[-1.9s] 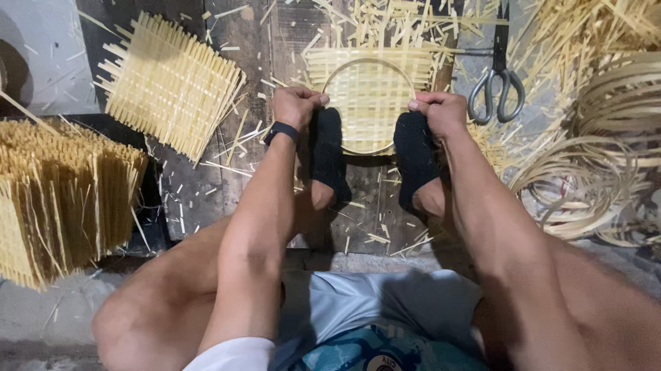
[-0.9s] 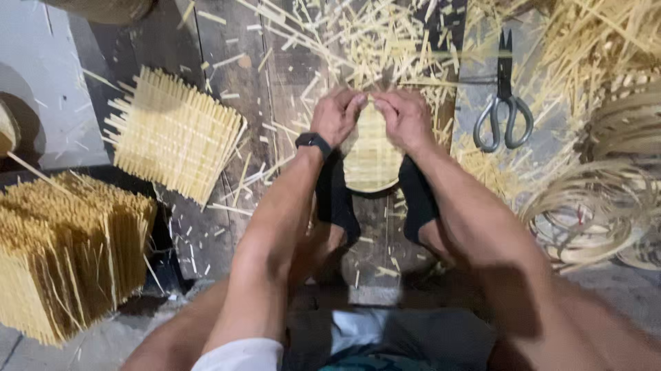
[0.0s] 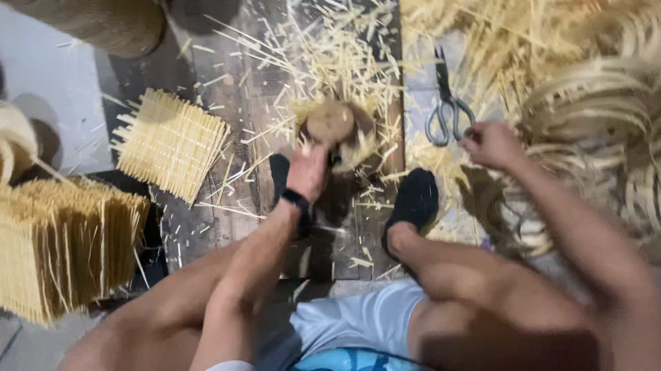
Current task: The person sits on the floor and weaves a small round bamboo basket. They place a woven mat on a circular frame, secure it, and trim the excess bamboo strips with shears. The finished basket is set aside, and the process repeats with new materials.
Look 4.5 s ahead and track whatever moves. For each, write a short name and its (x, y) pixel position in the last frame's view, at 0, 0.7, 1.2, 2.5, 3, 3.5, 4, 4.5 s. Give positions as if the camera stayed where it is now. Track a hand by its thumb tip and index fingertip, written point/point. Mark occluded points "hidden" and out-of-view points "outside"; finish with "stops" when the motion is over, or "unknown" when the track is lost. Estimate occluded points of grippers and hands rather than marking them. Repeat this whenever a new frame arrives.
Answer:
large metal shears: (446, 99) (452, 134) (402, 124) (411, 115) (406, 112) (424, 128) (413, 121) (400, 116)
dark round wooden mold: (333, 126) (353, 129) (354, 128) (358, 131) (359, 131) (356, 135) (351, 134) (356, 137)
woven bamboo mat (basket body): (356, 144) (386, 132) (387, 137) hidden hidden hidden hidden hidden
left hand: (323, 164)/(327, 141) (364, 158)/(352, 120) (372, 150)/(347, 115) (372, 160)/(356, 111) (358, 172)/(373, 121) (370, 167)/(371, 120) (373, 158)/(349, 113) (366, 168)/(357, 118)
right hand: (460, 140)/(468, 133) (438, 156)/(456, 153) (415, 137)/(427, 133) (416, 123)/(425, 113) (420, 123)/(432, 121) (437, 129)/(443, 123) (438, 136)/(444, 123) (415, 130)/(431, 126)

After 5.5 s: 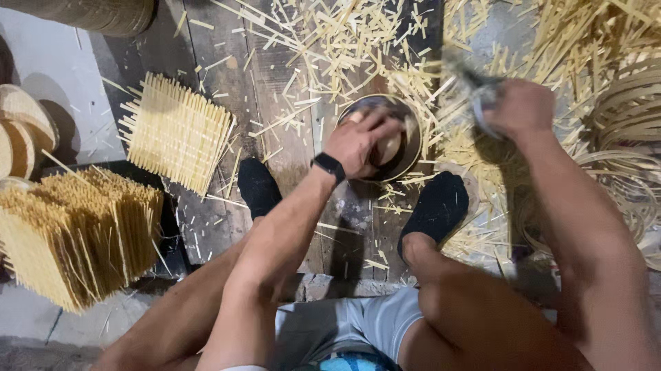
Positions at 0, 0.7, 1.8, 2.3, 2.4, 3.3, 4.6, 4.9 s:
large metal shears: (478, 88) (526, 80) stops
dark round wooden mold: (379, 137) (398, 150) (398, 138) (420, 146) (412, 147) (435, 159) (385, 134) (386, 135)
woven bamboo mat (basket body): hidden hidden hidden (398, 142) (388, 142) outside outside outside
thin bamboo hoop: (379, 137) (401, 149) (399, 141) (405, 149) (395, 149) outside outside outside
woven bamboo mat (basket body): (178, 132) (178, 132) (178, 132) (178, 132) (178, 132) (178, 132) (171, 123) (168, 122)
left hand: (374, 168)/(398, 121) (376, 116)/(371, 110) (372, 165)/(373, 169) (384, 171)/(374, 152) (395, 166)/(382, 138) (270, 28)/(272, 31) (221, 159)/(202, 155) (212, 149)/(204, 145)
right hand: (481, 113)/(497, 104) (433, 126)/(441, 125) (434, 155)/(442, 153) (418, 163)/(442, 136) (402, 167)/(436, 138) (452, 167)/(448, 139) (408, 157)/(403, 170) (410, 156)/(406, 169)

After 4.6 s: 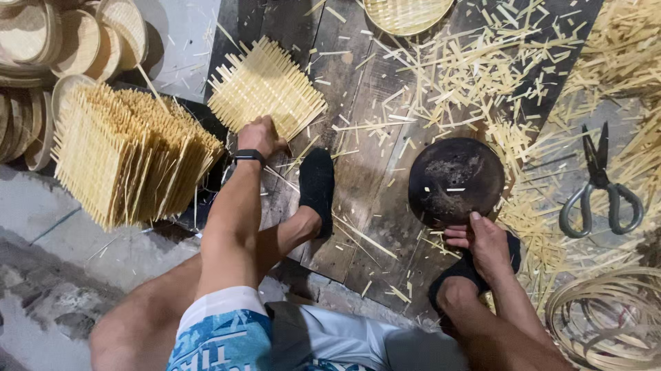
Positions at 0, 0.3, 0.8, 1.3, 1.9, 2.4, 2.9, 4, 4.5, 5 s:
woven bamboo mat (basket body): (266, 93) (265, 90) (264, 90) (267, 90) (456, 172) (452, 174) (441, 179) (457, 182) stops
thin bamboo hoop: hidden hidden hidden hidden hidden hidden hidden (517, 339) (479, 279) (473, 249)
left hand: (283, 143)/(266, 132) (281, 130)/(274, 123) (283, 133)/(271, 123) (297, 126)/(284, 119) (429, 208)/(447, 193) (414, 167)/(402, 161) (408, 174)/(386, 151) (509, 229)/(521, 255) (472, 195)/(463, 213) (453, 142)/(429, 164)
right hand: (474, 213)/(460, 222) (475, 213)/(461, 222) (472, 216)/(459, 223) (472, 217)/(459, 224) (513, 197)/(501, 199) (492, 197)/(494, 195) outside (527, 257)/(550, 253) (527, 237)/(542, 224) (575, 219)/(553, 249)

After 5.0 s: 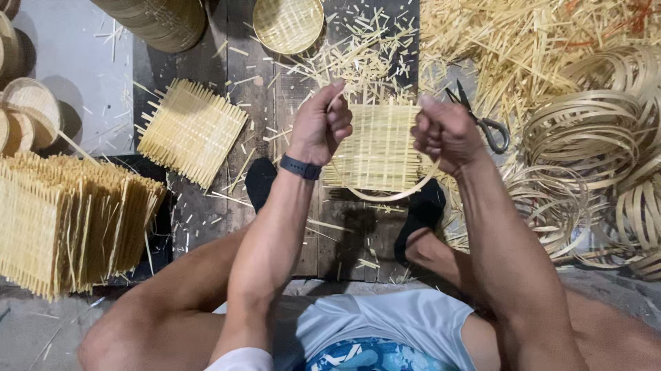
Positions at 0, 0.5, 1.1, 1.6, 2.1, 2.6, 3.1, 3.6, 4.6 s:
large metal shears: (476, 121) (476, 121) (476, 121) (476, 121) (476, 121) (476, 121) (476, 121) (476, 121) (451, 167)
woven bamboo mat (basket body): (374, 146) (374, 146) (374, 146) (374, 146) (374, 146) (381, 135) (372, 152) (396, 122) (409, 132)
thin bamboo hoop: (384, 149) (368, 132) (368, 144) (369, 146) (368, 150) (375, 147) (371, 155) hidden hidden
left hand: (337, 78)/(330, 101) (322, 117)/(320, 110) (334, 144)/(328, 138) (333, 146)/(326, 141) (346, 128)/(344, 121) (370, 115)/(368, 116) (365, 116)/(362, 123) (373, 142)/(376, 127) (386, 174)/(383, 126)
right hand: (426, 96)/(428, 125) (409, 122)/(413, 117) (404, 144)/(407, 140) (405, 145)/(410, 142) (376, 169)/(386, 140) (357, 179)/(351, 162) (383, 118)/(380, 126) (516, 135)/(519, 135) (443, 177)/(458, 176)

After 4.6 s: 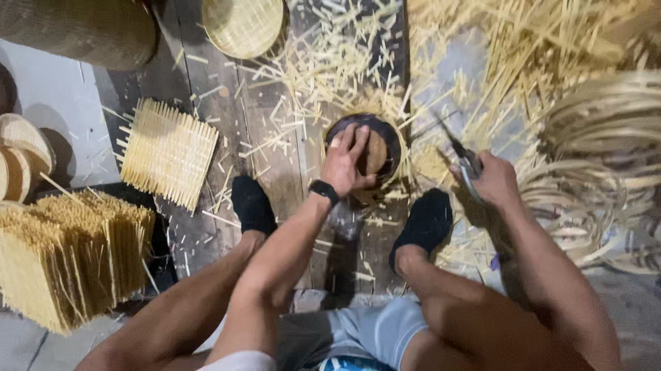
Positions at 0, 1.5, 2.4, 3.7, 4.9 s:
large metal shears: (465, 160) (423, 139) (419, 136) (430, 158) (425, 146)
dark round wooden mold: (364, 149) (363, 157) (358, 156) (362, 160) (361, 166)
woven bamboo mat (basket body): (398, 132) (402, 156) hidden hidden hidden
left hand: (374, 181)/(366, 126) (378, 186)/(360, 133) (377, 179)/(344, 131) (383, 181)/(364, 138) (363, 199)/(377, 149)
right hand: (453, 173)/(476, 168) (436, 149)/(452, 145) (437, 144)/(448, 141) (437, 169)/(452, 171) (436, 155)/(451, 154)

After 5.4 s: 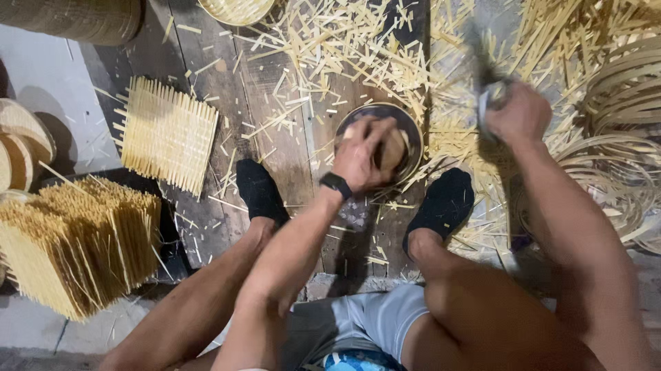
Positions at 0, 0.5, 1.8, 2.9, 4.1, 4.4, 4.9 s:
large metal shears: (485, 88) (523, 81) stops
dark round wooden mold: (380, 143) (389, 152) (393, 142) (431, 149) (462, 149) (431, 154) (376, 134)
woven bamboo mat (basket body): hidden hidden hidden (348, 133) outside stops
thin bamboo hoop: (380, 143) (390, 152) (393, 143) (348, 133) outside stops
left hand: (389, 178)/(388, 124) (377, 116)/(373, 109) (365, 168)/(364, 175) (302, 143)/(310, 139) (260, 41)/(267, 23) (260, 41)/(268, 25) (344, 122)/(343, 112)
right hand: (480, 112)/(494, 111) (426, 139)/(431, 136) (431, 158)/(435, 154) (447, 178)/(446, 127) (476, 166)/(486, 131) (445, 169)/(451, 132) (409, 118)/(394, 123)

